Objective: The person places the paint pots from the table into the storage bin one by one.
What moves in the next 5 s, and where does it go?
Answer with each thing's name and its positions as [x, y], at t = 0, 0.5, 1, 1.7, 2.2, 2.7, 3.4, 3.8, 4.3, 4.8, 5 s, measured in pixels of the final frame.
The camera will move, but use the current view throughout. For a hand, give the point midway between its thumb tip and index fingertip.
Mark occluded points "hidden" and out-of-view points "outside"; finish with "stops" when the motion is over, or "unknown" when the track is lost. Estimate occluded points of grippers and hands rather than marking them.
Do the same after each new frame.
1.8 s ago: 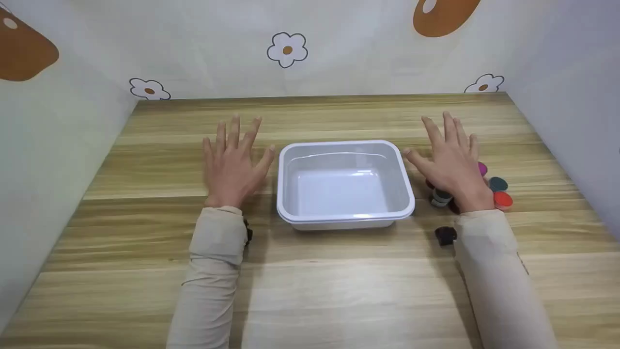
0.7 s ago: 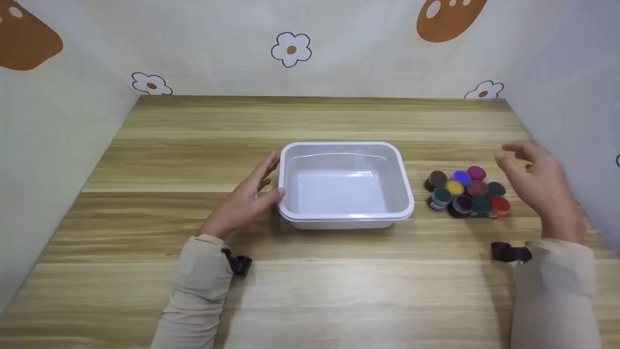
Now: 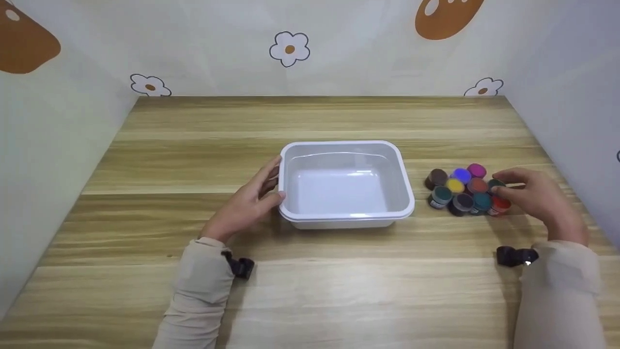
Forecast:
dark green paint pot: [495, 186] [495, 186] [497, 171] [348, 168] [311, 177] [303, 180] stops
right hand: [488, 186] [489, 185] [492, 167] [343, 170] [311, 182] [299, 182] [297, 182] [320, 156] [452, 144] [496, 195] [491, 203]

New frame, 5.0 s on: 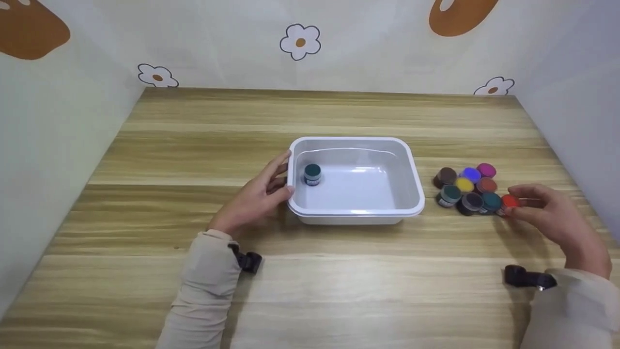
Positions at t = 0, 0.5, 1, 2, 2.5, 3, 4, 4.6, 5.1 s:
bright red paint pot: [508, 205] [508, 204] [514, 203] [378, 155] [340, 173] [334, 175] stops
right hand: [501, 203] [498, 205] [505, 203] [373, 159] [333, 176] [325, 177] [386, 150] [490, 176] [481, 200]

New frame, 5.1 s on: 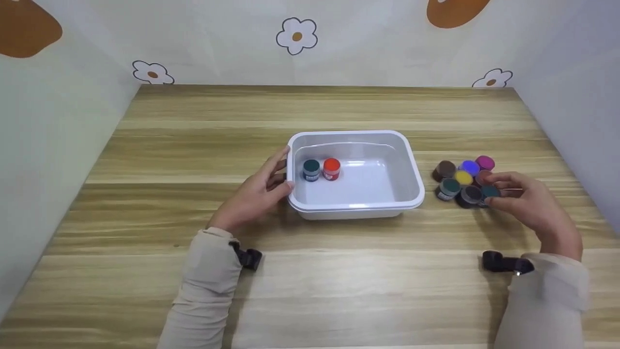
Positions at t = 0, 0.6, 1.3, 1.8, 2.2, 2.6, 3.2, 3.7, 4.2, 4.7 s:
teal paint pot: [489, 195] [491, 194] [477, 159] [402, 148] [372, 154] [359, 161] [352, 169] stops
right hand: [480, 193] [484, 195] [472, 161] [398, 150] [365, 157] [353, 164] [346, 171] [354, 156] [443, 141] [482, 169]

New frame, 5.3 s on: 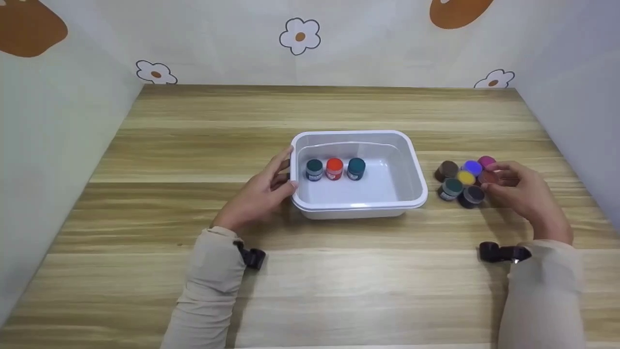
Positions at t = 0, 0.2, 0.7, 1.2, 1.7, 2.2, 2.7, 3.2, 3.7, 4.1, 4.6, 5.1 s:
reddish-brown paint pot: [486, 179] [487, 180] [491, 179] [489, 157] [419, 142] [379, 155] [374, 168] stops
right hand: [481, 180] [480, 180] [486, 178] [482, 155] [413, 144] [374, 159] [366, 170] [364, 166] [432, 132] [474, 142] [480, 163] [481, 167]

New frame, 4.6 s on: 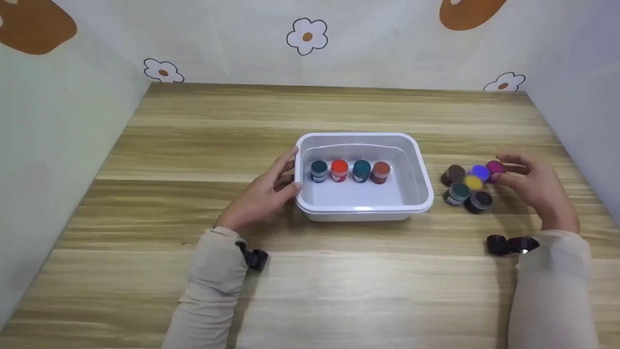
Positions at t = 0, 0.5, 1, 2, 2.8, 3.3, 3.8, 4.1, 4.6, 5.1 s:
magenta paint pot: [494, 171] [495, 170] [503, 164] [375, 157] [322, 184] stops
right hand: [488, 167] [489, 171] [497, 161] [372, 158] [314, 185] [313, 189] [315, 188] [332, 172] [422, 137] [485, 155]

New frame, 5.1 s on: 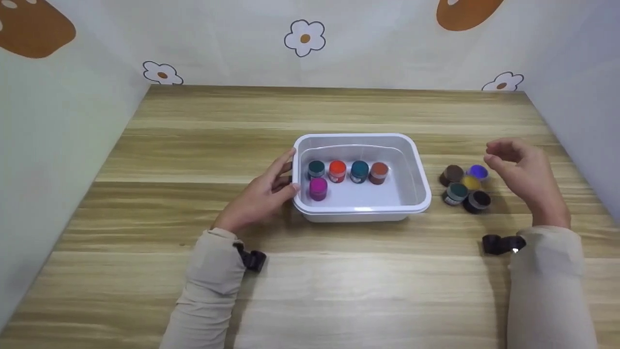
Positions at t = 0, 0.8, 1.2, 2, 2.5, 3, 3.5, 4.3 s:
blue paint pot: [478, 173] [477, 173] [479, 171] [467, 153] [394, 160] [353, 174] [341, 184] [339, 187]
right hand: [483, 154] [470, 176] [473, 175] [466, 154] [392, 164] [352, 178] [337, 187] [338, 191]

